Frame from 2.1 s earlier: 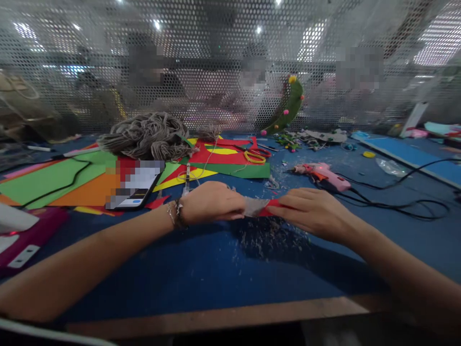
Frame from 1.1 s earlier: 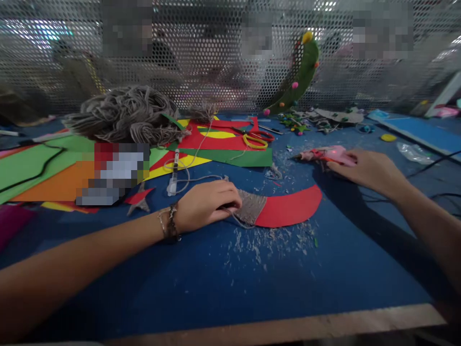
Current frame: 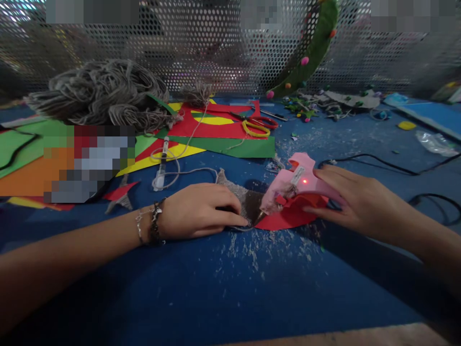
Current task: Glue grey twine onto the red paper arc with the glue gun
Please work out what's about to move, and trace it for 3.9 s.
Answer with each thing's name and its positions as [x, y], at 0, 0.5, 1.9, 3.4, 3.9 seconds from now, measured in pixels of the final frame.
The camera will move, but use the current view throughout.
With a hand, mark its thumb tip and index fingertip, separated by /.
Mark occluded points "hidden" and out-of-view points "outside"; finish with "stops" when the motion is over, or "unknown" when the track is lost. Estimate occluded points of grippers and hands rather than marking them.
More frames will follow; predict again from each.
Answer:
pink glue gun: [298, 181] [298, 183] [301, 178] [317, 156] [351, 145]
right hand: [307, 210]/[294, 179] [308, 205]/[301, 181] [312, 198]/[308, 178] [325, 175]/[331, 172] [342, 154]/[363, 164]

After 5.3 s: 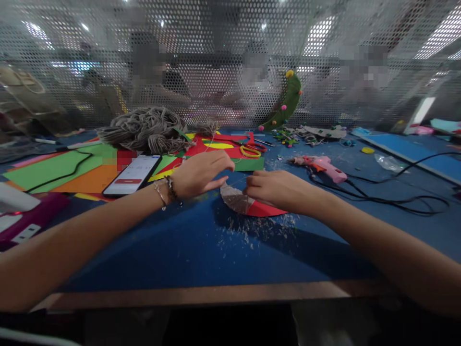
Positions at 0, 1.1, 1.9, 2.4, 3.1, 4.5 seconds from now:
grey twine strand: [236, 174] [226, 181] [228, 184] stops
left hand: [228, 178]/[230, 174] [234, 243]/[247, 219] [232, 251]/[245, 220] [234, 247]/[245, 218] [237, 236]/[243, 216] [238, 231]/[244, 215]
right hand: [253, 194]/[250, 196] [259, 188]/[260, 190] [256, 195]/[261, 195] [257, 189]/[263, 194] stops

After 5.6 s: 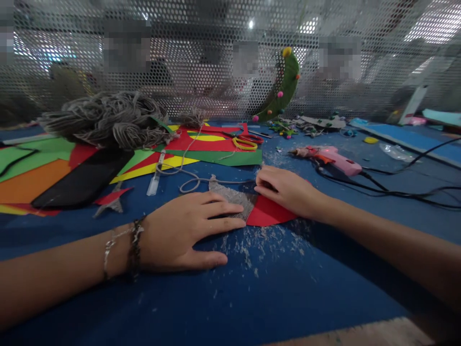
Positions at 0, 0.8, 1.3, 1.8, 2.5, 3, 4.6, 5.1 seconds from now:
red paper arc partly wrapped in twine: [262, 211] [265, 212] [255, 188] [291, 143] [248, 188] [273, 165] [264, 208] [266, 208]
pink glue gun: [328, 158] [328, 158] [328, 158] [328, 158] [328, 158] [328, 158] [324, 153] [332, 136]
grey twine strand: [222, 182] [222, 179] [175, 172] [175, 172] [181, 185] [211, 188] [219, 287] [219, 287]
left hand: [229, 263]/[245, 229] [227, 264]/[244, 233] [218, 224]/[235, 188] [211, 204]/[215, 142] [237, 227]/[237, 212] [216, 208]/[211, 220] [218, 233]/[231, 214] [222, 240]/[237, 206]
right hand: [256, 187]/[263, 193] [276, 229]/[270, 203] [274, 189]/[269, 196] [287, 140]/[275, 158] [243, 183]/[230, 185] [269, 165]/[256, 161] [310, 152]/[328, 156] [334, 144]/[333, 150]

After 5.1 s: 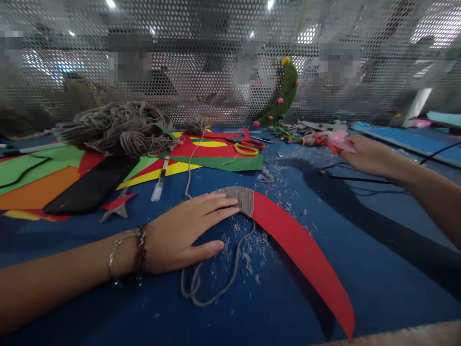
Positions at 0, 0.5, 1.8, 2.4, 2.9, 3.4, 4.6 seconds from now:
red paper arc partly wrapped in twine: [267, 213] [268, 216] hidden [269, 215] [269, 214] [269, 214] [253, 217]
pink glue gun: [333, 141] [287, 171] [286, 171] [290, 164] [294, 157] [321, 161] [328, 164]
grey twine strand: [220, 293] [220, 293] [220, 293] [220, 293] [220, 293] [220, 293] [185, 250]
right hand: [334, 149]/[334, 155] [287, 193]/[290, 183] [295, 186]/[289, 179] [296, 179]/[295, 174] [299, 173]/[306, 171] [320, 161]/[326, 164] [202, 231]/[207, 247]

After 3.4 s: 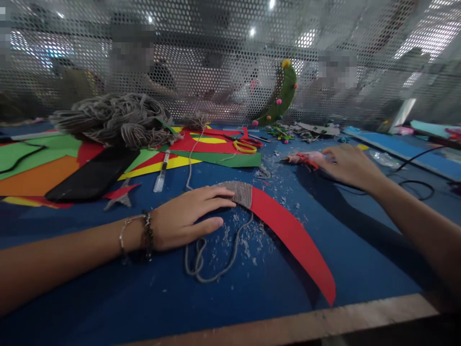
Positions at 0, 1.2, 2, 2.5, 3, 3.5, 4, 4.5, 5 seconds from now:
red paper arc partly wrapped in twine: [265, 207] [251, 208] [266, 210] [266, 209] [268, 219] [254, 244] [251, 241] stops
grey twine strand: [220, 274] [191, 233] [219, 161] [229, 168] [231, 171] [228, 177] [225, 174] stops
left hand: [222, 219]/[234, 209] [199, 170]/[203, 190] [188, 156]/[196, 157] [250, 214]/[242, 181] [250, 221]/[254, 174] [228, 241]/[245, 192] [212, 250]/[233, 226] [204, 259]/[231, 230] [192, 278]/[232, 244]
right hand: [313, 159]/[318, 162] [209, 213]/[214, 227] [257, 159]/[243, 162] [257, 170]/[251, 174] [263, 170]/[261, 179] [273, 206]/[266, 215] [250, 222]/[253, 221] [252, 208]/[256, 216] [248, 209]/[253, 214]

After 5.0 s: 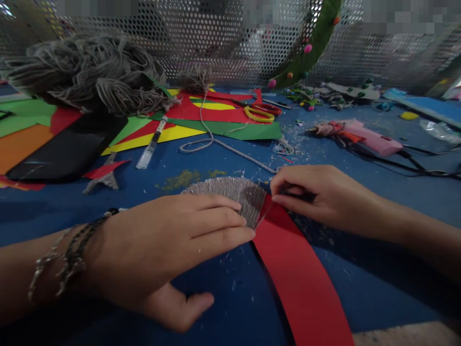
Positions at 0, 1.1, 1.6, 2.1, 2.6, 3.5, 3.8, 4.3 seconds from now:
left hand: [199, 282]/[251, 243] [200, 296]/[256, 248] [198, 289]/[254, 245] [194, 289]/[256, 246] [193, 286]/[256, 249] [190, 282]/[254, 265] stops
right hand: [271, 196]/[277, 202] [264, 189]/[272, 196] [263, 187]/[270, 192] [265, 183]/[269, 190] [267, 194]/[271, 195] [267, 189]/[270, 192] [265, 189]/[272, 192] [263, 190]/[270, 192]

